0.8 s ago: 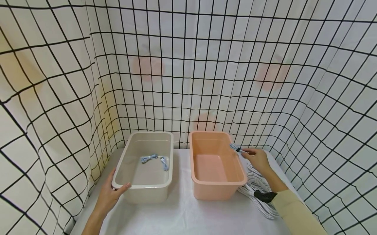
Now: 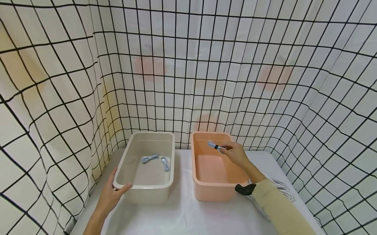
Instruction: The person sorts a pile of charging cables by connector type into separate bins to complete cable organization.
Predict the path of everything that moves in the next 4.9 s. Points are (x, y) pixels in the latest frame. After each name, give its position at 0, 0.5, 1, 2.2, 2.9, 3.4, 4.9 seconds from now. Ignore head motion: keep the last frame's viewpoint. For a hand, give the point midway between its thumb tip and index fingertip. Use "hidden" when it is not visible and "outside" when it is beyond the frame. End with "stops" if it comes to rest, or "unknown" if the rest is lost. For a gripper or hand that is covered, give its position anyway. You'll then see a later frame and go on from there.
blue coiled cable with black strap: (216, 147) (196, 145) (171, 140) (153, 169) stops
left hand: (127, 175) (127, 174) (127, 174) (127, 174) (134, 166) (146, 162) (181, 158)
right hand: (222, 148) (201, 146) (177, 141) (173, 141) (181, 143) (188, 142) (216, 140)

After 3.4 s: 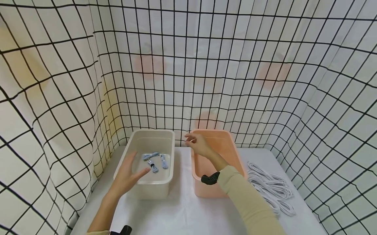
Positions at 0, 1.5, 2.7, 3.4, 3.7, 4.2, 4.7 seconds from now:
left hand: (146, 159) (180, 155) (204, 168) stops
right hand: (188, 139) (215, 138) (249, 150) (263, 167) (264, 177) (267, 194) (265, 197)

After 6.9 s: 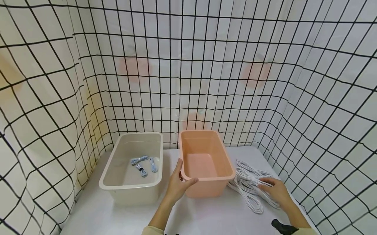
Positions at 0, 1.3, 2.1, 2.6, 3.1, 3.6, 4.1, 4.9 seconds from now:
white coiled cable: (253, 179) (242, 153) (222, 144) (188, 164) stops
right hand: (260, 181) (248, 156) (229, 146) (206, 143) (208, 146) (212, 147) (217, 149) (228, 152)

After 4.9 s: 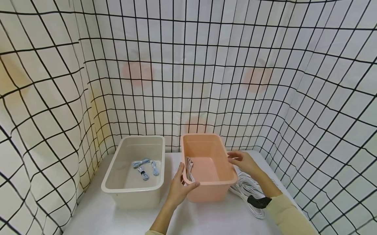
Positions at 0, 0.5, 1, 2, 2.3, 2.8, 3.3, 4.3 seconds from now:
white coiled cable: (245, 196) (245, 196) (245, 196) (245, 196) (246, 197) (247, 195) (255, 190) (258, 172)
right hand: (230, 156) (240, 162) (248, 171) (249, 203) (252, 202) (256, 196) (263, 190) (268, 172)

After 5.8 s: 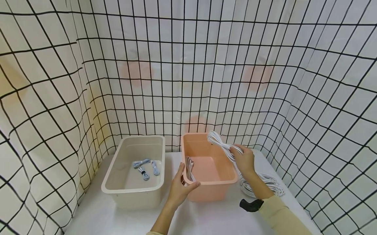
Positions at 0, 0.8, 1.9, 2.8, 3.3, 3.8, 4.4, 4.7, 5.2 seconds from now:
white coiled cable: (225, 147) (199, 169) stops
white coiled cable: (250, 191) (250, 191) (250, 191) (250, 191) (250, 191) (250, 191) (261, 193) stops
right hand: (232, 146) (222, 153) (236, 155) (256, 171) (259, 181) unknown

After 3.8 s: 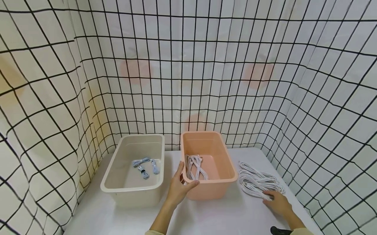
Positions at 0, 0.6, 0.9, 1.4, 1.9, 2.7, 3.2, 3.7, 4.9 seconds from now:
white coiled cable: (261, 194) (260, 194) (261, 194) (261, 193) (261, 186) (261, 173) (259, 163) (255, 155) (222, 141)

